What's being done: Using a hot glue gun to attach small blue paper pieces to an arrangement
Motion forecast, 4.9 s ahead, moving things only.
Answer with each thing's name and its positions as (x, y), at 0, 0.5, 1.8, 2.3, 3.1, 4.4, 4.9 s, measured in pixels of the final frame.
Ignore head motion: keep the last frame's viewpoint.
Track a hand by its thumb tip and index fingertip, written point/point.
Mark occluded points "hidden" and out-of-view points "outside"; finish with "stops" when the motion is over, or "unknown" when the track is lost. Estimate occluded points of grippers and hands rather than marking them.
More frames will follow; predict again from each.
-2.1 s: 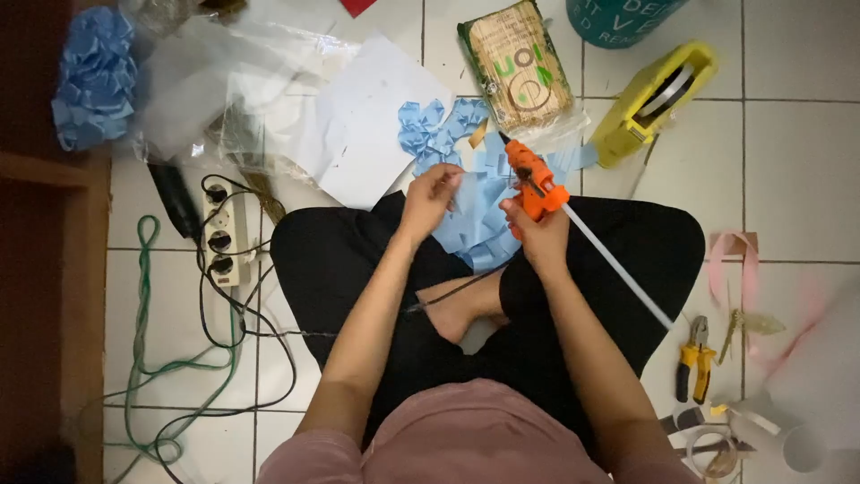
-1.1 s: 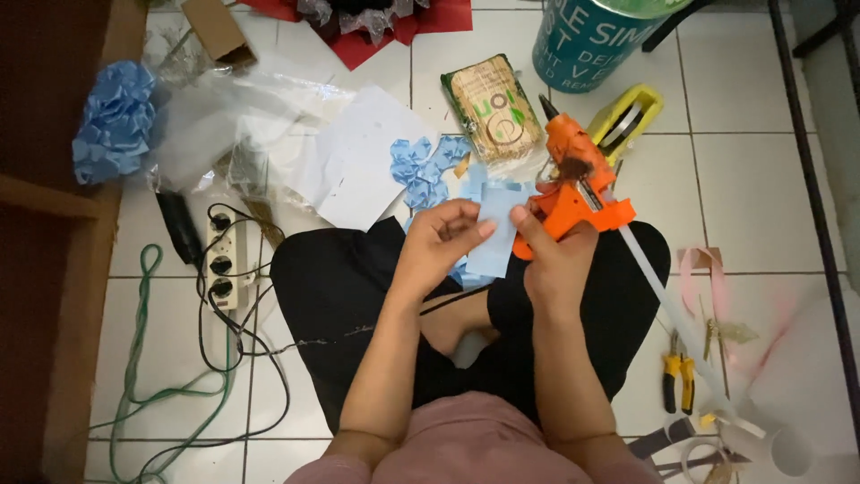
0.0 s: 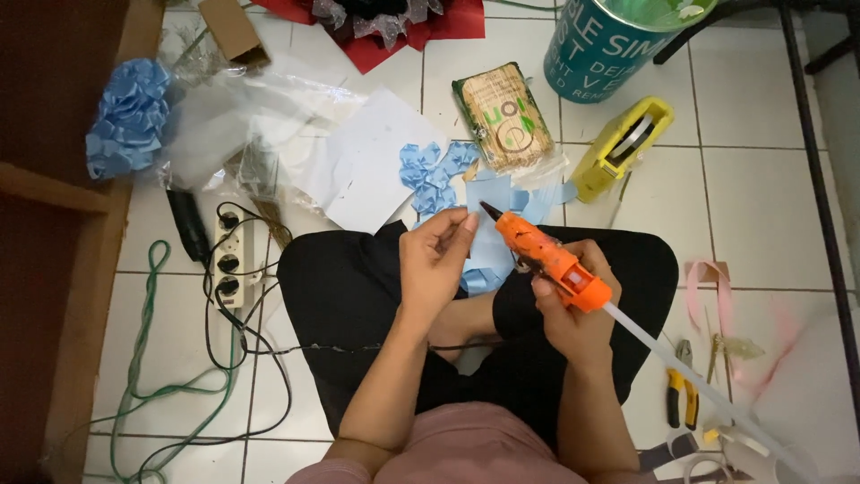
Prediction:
orange hot glue gun: (548, 257) (550, 257) (538, 278) (539, 276) (603, 199) (545, 232) (565, 194)
small light blue ribbon piece: (488, 225) (489, 222) (466, 205) (464, 204) (511, 258) (499, 254) (499, 255)
left hand: (473, 218)/(479, 222) (469, 217)/(480, 225) (449, 205)/(455, 208) (448, 204)/(455, 209) (502, 239)/(507, 237) (493, 232)/(497, 227) (501, 230)/(502, 221)
right hand: (538, 276)/(551, 261) (540, 276)/(554, 259) (527, 295)/(540, 296) (525, 296)/(539, 297) (538, 227)/(567, 208) (520, 242)/(529, 226) (514, 228)/(537, 211)

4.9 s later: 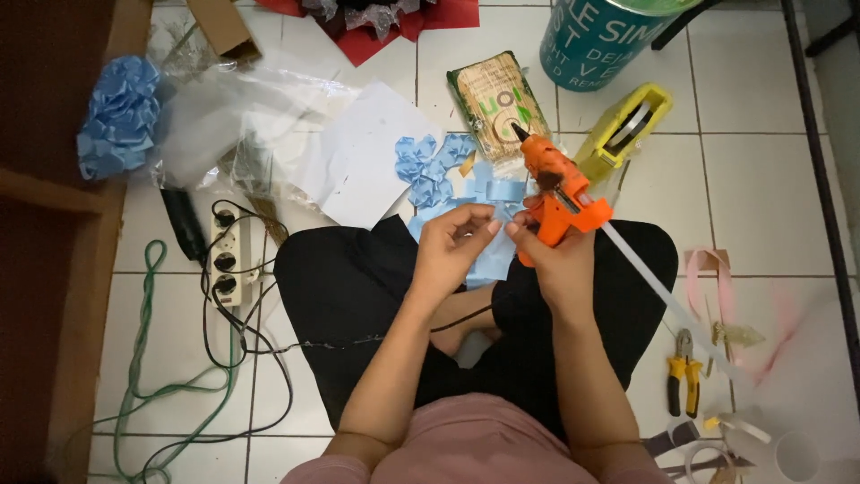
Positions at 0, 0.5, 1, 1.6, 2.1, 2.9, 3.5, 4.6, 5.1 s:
orange hot glue gun: (559, 187) (554, 189) (547, 193) (549, 198) (580, 197) (520, 216) (570, 194) (556, 198) (559, 197)
small light blue ribbon piece: (494, 250) (494, 252) (493, 255) (493, 257) (489, 234) (485, 238) (492, 221) (494, 235) (493, 233)
left hand: (496, 225)/(497, 216) (498, 225)/(496, 229) (498, 222)/(486, 235) (500, 225)/(483, 243) (477, 219)/(477, 220) (483, 225)/(487, 223) (478, 217)/(479, 208) (500, 220)/(489, 226) (500, 222)/(489, 232)
right hand: (508, 222)/(531, 205) (504, 230)/(529, 208) (502, 237)/(523, 212) (503, 239)/(522, 217) (522, 230)/(539, 211) (492, 243)/(508, 230) (509, 218)/(530, 210) (503, 224)/(525, 214) (508, 231)/(532, 215)

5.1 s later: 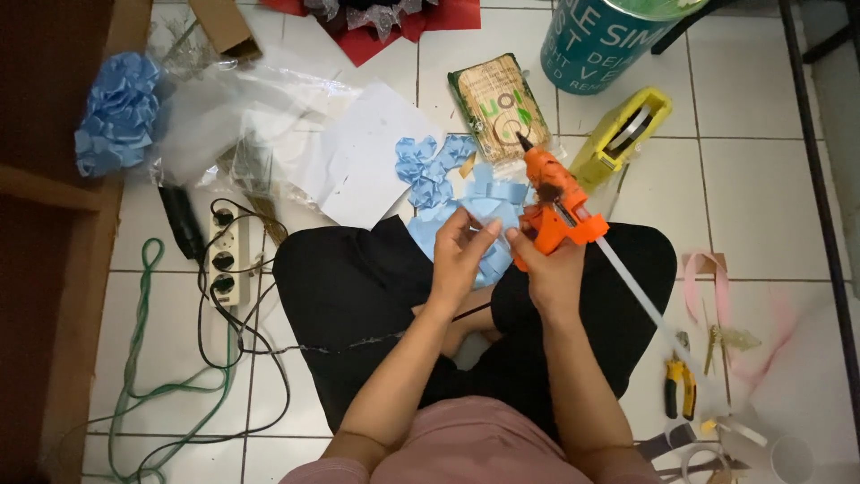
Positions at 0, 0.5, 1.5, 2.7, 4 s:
orange hot glue gun: (559, 198) (566, 194) (572, 192) (550, 249) (540, 254)
small light blue ribbon piece: (493, 233) (506, 223) (509, 227) (468, 207) (469, 212)
left hand: (500, 223)/(489, 232) (504, 219)/(493, 230) (496, 223)/(499, 226) (459, 211)/(460, 207) (463, 210)/(464, 205)
right hand: (508, 231)/(532, 216) (516, 226)/(534, 211) (523, 229)/(541, 213) (535, 267)/(532, 249) (527, 270)/(532, 267)

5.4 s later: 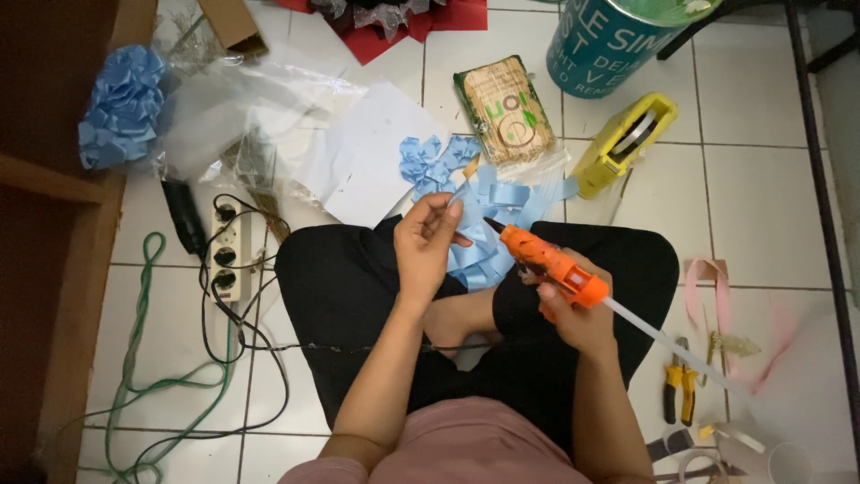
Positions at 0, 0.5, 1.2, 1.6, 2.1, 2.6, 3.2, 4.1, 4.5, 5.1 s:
orange hot glue gun: (552, 265) (548, 262) (549, 268) (545, 269) (553, 265) (585, 206) (554, 247) (556, 203) (550, 203) (546, 275)
small light blue ribbon piece: (469, 210) (480, 217) (471, 212) (469, 211) (468, 213) (506, 260) (498, 261) (503, 253) (507, 259) (485, 242)
left hand: (457, 204)/(460, 199) (471, 213)/(474, 207) (460, 207)/(463, 202) (459, 206)/(462, 200) (458, 205)/(461, 200) (502, 245)/(505, 240) (493, 243)/(502, 244) (495, 243)/(503, 241) (497, 251)/(505, 246) (476, 229)/(483, 224)
right hand: (534, 276)/(539, 271) (535, 280)/(538, 272) (536, 285)/(540, 280) (531, 282)/(538, 284) (539, 289)/(541, 279) (528, 237)/(554, 206) (516, 250)/(530, 242) (514, 246)/(529, 224) (516, 248)/(526, 229) (501, 276)/(515, 264)

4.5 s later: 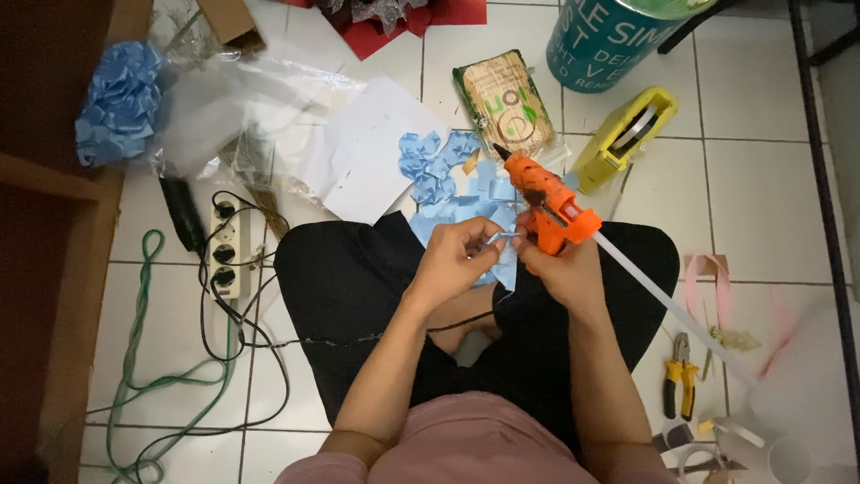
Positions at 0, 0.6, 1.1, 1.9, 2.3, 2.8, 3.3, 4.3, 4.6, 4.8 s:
orange hot glue gun: (548, 198) (544, 270) (551, 229) (550, 204) (546, 200) (567, 191) (575, 195) stops
small light blue ribbon piece: (505, 254) (483, 237) (495, 234) (497, 236) (498, 237) (502, 225) (508, 237) stops
left hand: (495, 246)/(504, 241) (474, 224)/(481, 218) (485, 227)/(489, 219) (490, 234)/(496, 223) (489, 230)/(491, 229) (493, 217)/(492, 219) (497, 227)/(492, 233) (496, 223)/(500, 244) (497, 225)/(499, 241) (507, 230)/(505, 232)
right hand: (514, 243)/(524, 224) (499, 272)/(513, 259) (504, 253)/(519, 229) (505, 247)/(524, 228) (510, 245)/(523, 221) (515, 229)/(534, 216) (519, 232)/(542, 218) stops

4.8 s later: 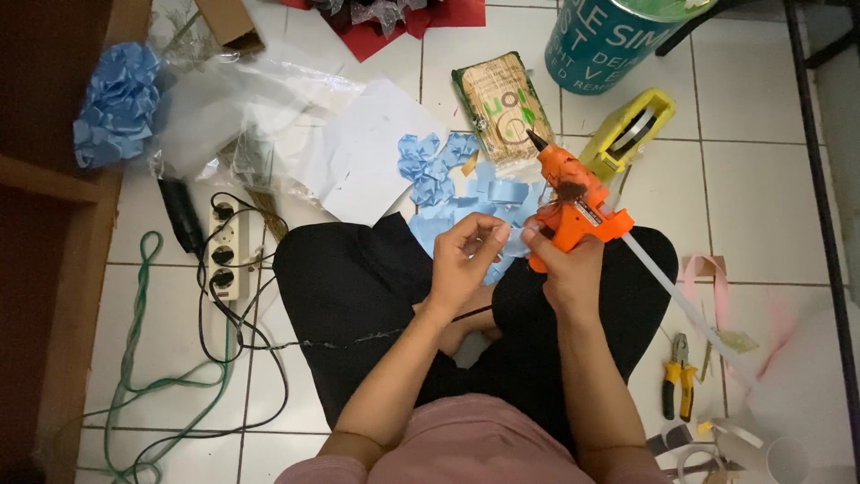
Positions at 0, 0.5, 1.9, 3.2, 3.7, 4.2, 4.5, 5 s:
orange hot glue gun: (579, 195) (579, 195) (526, 191) (553, 191) (571, 204) (541, 247) stops
small light blue ribbon piece: hidden hidden hidden (474, 216) (492, 222) (481, 211) stops
left hand: (508, 230)/(507, 232) (498, 222)/(498, 231) (455, 213)/(457, 211) (462, 225)/(482, 197) (473, 221)/(450, 183) (471, 219)/(474, 220) stops
right hand: (525, 230)/(545, 216) (525, 230)/(544, 219) (501, 211)/(508, 211) (515, 215)/(527, 205) (530, 227)/(541, 223) (531, 262)/(537, 258) (527, 253)/(535, 257) (525, 251)/(534, 260)

